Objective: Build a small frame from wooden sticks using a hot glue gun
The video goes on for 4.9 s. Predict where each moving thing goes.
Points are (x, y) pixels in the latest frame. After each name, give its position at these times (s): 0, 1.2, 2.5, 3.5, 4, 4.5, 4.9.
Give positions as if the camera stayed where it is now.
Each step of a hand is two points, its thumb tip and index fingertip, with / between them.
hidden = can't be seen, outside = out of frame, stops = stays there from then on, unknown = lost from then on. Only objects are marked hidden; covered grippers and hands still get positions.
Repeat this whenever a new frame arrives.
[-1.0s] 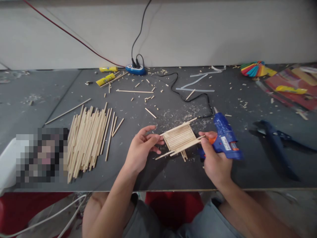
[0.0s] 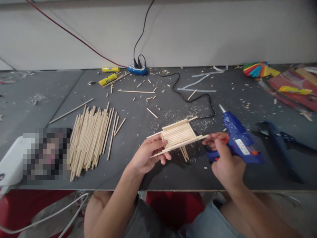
wooden stick frame: (178, 136) (176, 134) (177, 137) (177, 137) (178, 138) (178, 137) (168, 128)
blue hot glue gun: (238, 138) (210, 144) (206, 148) (202, 151) (201, 151) (200, 152) (219, 133)
left hand: (169, 141)/(171, 142) (170, 140)/(174, 139) (172, 142)/(176, 140) (172, 142)/(176, 140) (174, 143)/(177, 142) (174, 143)/(178, 140) (164, 135)/(166, 134)
right hand: (216, 139)/(216, 139) (195, 147)/(201, 152) (192, 152)/(201, 164) (190, 154)/(197, 160) (189, 155)/(195, 159) (189, 157)/(196, 161) (203, 141)/(207, 145)

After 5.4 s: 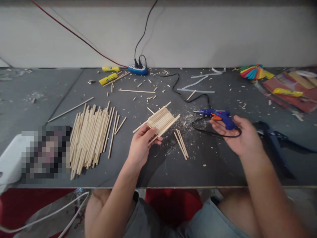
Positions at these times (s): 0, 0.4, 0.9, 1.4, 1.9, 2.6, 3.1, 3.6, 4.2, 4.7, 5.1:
wooden stick frame: (160, 122) (161, 122) (163, 123) (164, 123) (164, 123) (164, 123) (165, 123) (165, 124) (168, 126) (179, 138) (182, 141)
blue hot glue gun: (220, 116) (228, 111) (225, 115) stops
wooden stick: (180, 146) (180, 146) (180, 146) (180, 146) (181, 146) (183, 149) (183, 150) (183, 150) (191, 155) (206, 127) (205, 119)
left hand: (157, 128)/(158, 127) (158, 128)/(159, 126) (160, 129)/(161, 127) (161, 129)/(162, 127) (161, 129)/(163, 127) (161, 129)/(163, 127) (161, 129)/(163, 127) (162, 130)/(163, 127) (164, 133)/(166, 131) (173, 142)/(177, 140) (175, 144)/(179, 144)
right hand: (232, 117)/(222, 117) (251, 116)/(259, 113) (186, 145)/(182, 133) (181, 152)/(173, 130) (182, 152)/(173, 131) (182, 153)/(175, 135) (189, 168)/(176, 133) (187, 165)/(176, 135) (198, 144)/(197, 143) (221, 133)/(224, 134) (218, 127)/(218, 124)

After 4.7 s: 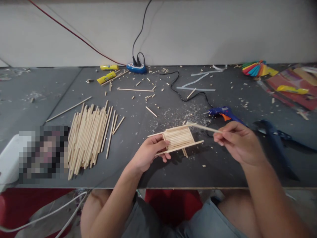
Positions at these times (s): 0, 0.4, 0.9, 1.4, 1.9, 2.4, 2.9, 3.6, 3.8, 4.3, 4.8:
wooden stick frame: (178, 138) (181, 141) (184, 147) (183, 146) (184, 146) (183, 146) (183, 146) (176, 130) (185, 138) (187, 140) (198, 137)
wooden stick: (205, 128) (205, 119) (187, 135) (185, 134) (185, 134) (184, 135) (184, 134) (171, 119) (180, 124) (182, 127) (189, 127)
left hand: (171, 142)/(175, 140) (173, 145)/(177, 144) (177, 149)/(177, 152) (176, 148)/(176, 151) (176, 149)/(176, 151) (175, 149)/(176, 151) (176, 148)/(176, 151) (169, 138)/(170, 137) (173, 144)/(175, 146) (176, 147)/(177, 151) (182, 160)/(186, 162)
right hand: (221, 133)/(224, 134) (218, 126)/(218, 123) (205, 134)/(203, 133) (202, 135)/(200, 134) (202, 134)/(201, 133) (201, 134)/(199, 133) (201, 134)/(198, 134) (197, 139)/(195, 125) (191, 149)/(186, 131) (198, 154)/(193, 127) (205, 141)/(197, 130)

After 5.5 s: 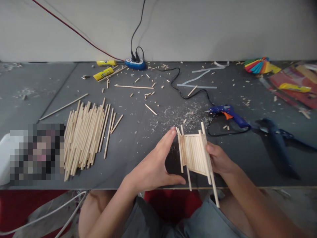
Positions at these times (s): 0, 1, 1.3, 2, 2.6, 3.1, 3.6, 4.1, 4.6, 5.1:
left hand: (184, 184)/(174, 129) (183, 176)/(177, 130) stops
right hand: (203, 147)/(184, 145) (202, 148)/(182, 142) (201, 149)/(183, 143) (202, 150)/(182, 142) (200, 152)/(182, 142) (200, 151)/(182, 142) (200, 152)/(183, 143) (199, 153)/(183, 144) (198, 153)/(183, 145) (198, 143)/(181, 142)

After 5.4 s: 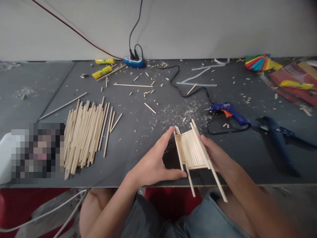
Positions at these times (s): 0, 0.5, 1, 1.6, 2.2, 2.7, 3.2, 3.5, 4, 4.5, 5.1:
wooden stick frame: (193, 149) (192, 150) (192, 150) (192, 151) (192, 142) (183, 139) (182, 131) (182, 129) (178, 127) (165, 118) (166, 119)
blue hot glue gun: (227, 110) (227, 110) (227, 110) (227, 110) (227, 110) (227, 110) (227, 110) (227, 110) (227, 110) (218, 111) (213, 112)
wooden stick: (179, 150) (179, 151) (179, 149) (179, 150) (180, 142) (174, 140) hidden hidden hidden hidden hidden
left hand: (185, 177)/(173, 128) (185, 177)/(174, 128) (185, 174)/(174, 127) (185, 177)/(175, 128) (176, 150)/(178, 133) (183, 157)/(183, 134) (179, 154)/(181, 133) (178, 155)/(183, 134) (177, 158)/(181, 135) (166, 141)/(167, 123) (167, 141)/(169, 125)
right hand: (196, 136)/(180, 140) (196, 138)/(179, 141) (198, 139)/(181, 139) (197, 141)/(181, 140) (198, 132)/(184, 135) (194, 134)/(186, 131) (193, 132)/(186, 124) (193, 130)/(186, 121) (242, 105)/(239, 99) (218, 121)/(226, 111) (217, 124)/(233, 110)

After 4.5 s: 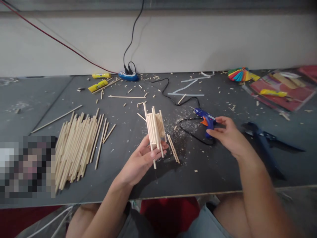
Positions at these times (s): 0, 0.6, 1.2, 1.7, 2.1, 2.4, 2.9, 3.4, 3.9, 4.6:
wooden stick frame: (155, 128) (157, 129) (161, 133) (174, 144) (178, 147) (178, 147) (175, 145) (175, 147) (178, 149) (176, 155)
blue hot glue gun: (206, 119) (202, 121) (213, 116) (197, 127) (196, 128) (197, 128) (213, 121) (204, 124) (203, 125) (198, 127)
left hand: (156, 151)/(158, 133) (157, 150)/(160, 135) (161, 156)/(162, 135) (175, 173)/(171, 140) (178, 178)/(175, 142) (179, 179)/(176, 142) (171, 168)/(176, 146) (169, 162)/(175, 156) (170, 165)/(172, 143) (170, 158)/(177, 150)
right hand: (207, 128)/(214, 119) (207, 131)/(220, 118) (206, 132)/(203, 129) (184, 142)/(190, 149) (183, 144)/(186, 141) (183, 143)/(185, 138) (199, 131)/(201, 134) (191, 135)/(191, 131) (188, 138)/(189, 132) (183, 143)/(184, 136)

